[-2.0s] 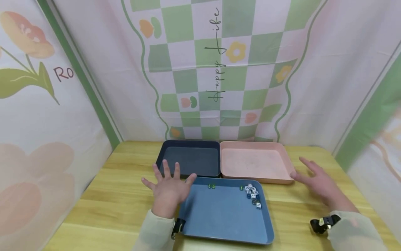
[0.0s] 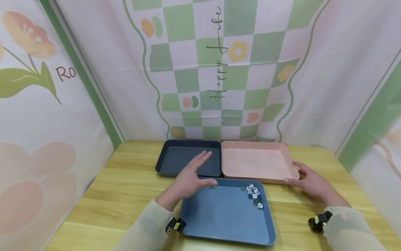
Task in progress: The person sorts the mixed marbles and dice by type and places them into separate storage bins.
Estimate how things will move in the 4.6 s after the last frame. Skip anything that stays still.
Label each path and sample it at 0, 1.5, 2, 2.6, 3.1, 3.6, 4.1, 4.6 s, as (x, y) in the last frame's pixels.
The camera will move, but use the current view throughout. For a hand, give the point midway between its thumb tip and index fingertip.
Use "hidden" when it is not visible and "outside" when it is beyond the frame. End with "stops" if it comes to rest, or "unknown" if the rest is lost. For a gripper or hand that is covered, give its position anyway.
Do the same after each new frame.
left hand: (223, 167) (260, 205) (264, 209) (269, 209) (270, 207) (272, 206) (272, 205) (273, 209)

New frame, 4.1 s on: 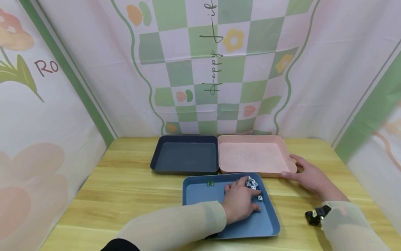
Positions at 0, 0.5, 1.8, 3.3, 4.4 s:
white die: (260, 198) (261, 203) (251, 199) (209, 151) (186, 153)
left hand: (271, 200) (272, 205) (259, 201) (217, 151) (196, 153)

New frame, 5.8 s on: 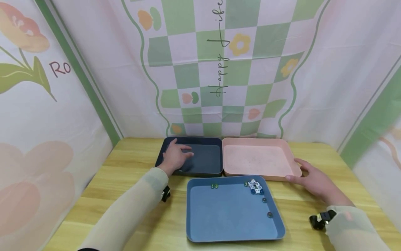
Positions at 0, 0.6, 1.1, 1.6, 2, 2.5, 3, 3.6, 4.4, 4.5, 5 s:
white die: (188, 164) (182, 171) stops
left hand: (201, 152) (211, 148) (241, 156) (260, 169) (269, 182) (271, 193) (272, 200) (269, 204) (263, 208) (264, 206) (276, 208)

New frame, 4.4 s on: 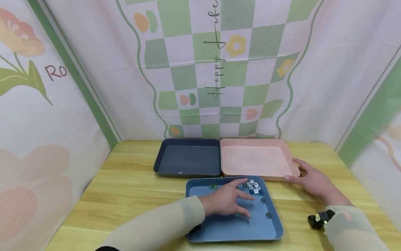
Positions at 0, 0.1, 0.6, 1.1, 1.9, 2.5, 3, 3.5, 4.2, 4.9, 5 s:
dark glass marble: (268, 215) (268, 215) (268, 215) (268, 215) (268, 212) (267, 212) (261, 212) (247, 208) (239, 204) (230, 172) (229, 164)
left hand: (262, 208) (263, 206) (274, 207) (278, 209) (279, 211) (277, 213) (270, 213) (255, 210) (247, 204) (240, 173) (238, 166)

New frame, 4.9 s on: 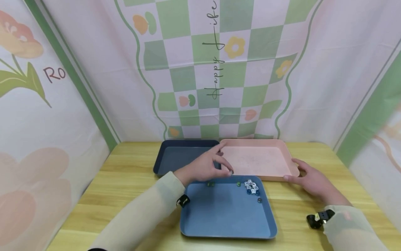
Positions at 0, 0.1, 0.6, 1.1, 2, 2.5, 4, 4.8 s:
dark glass marble: (231, 172) (229, 165) (226, 149) (231, 147) (235, 149) hidden hidden (224, 160)
left hand: (240, 173) (238, 166) (235, 149) (240, 148) (243, 151) (244, 150) (242, 154) (223, 170)

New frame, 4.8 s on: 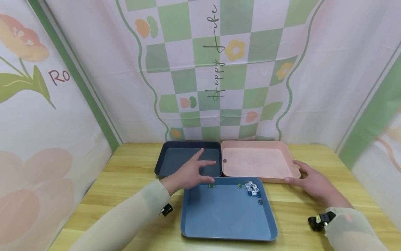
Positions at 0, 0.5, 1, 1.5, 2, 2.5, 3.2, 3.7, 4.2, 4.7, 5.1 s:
green glass marble: (210, 185) (210, 185) (210, 185) (210, 185) (209, 187) (210, 187) (210, 188) (212, 189) (209, 177) (200, 164) (194, 156)
left hand: (223, 171) (216, 182) (220, 187) (219, 188) (218, 189) (218, 188) (219, 190) (220, 188) (217, 178) (209, 164) (202, 156)

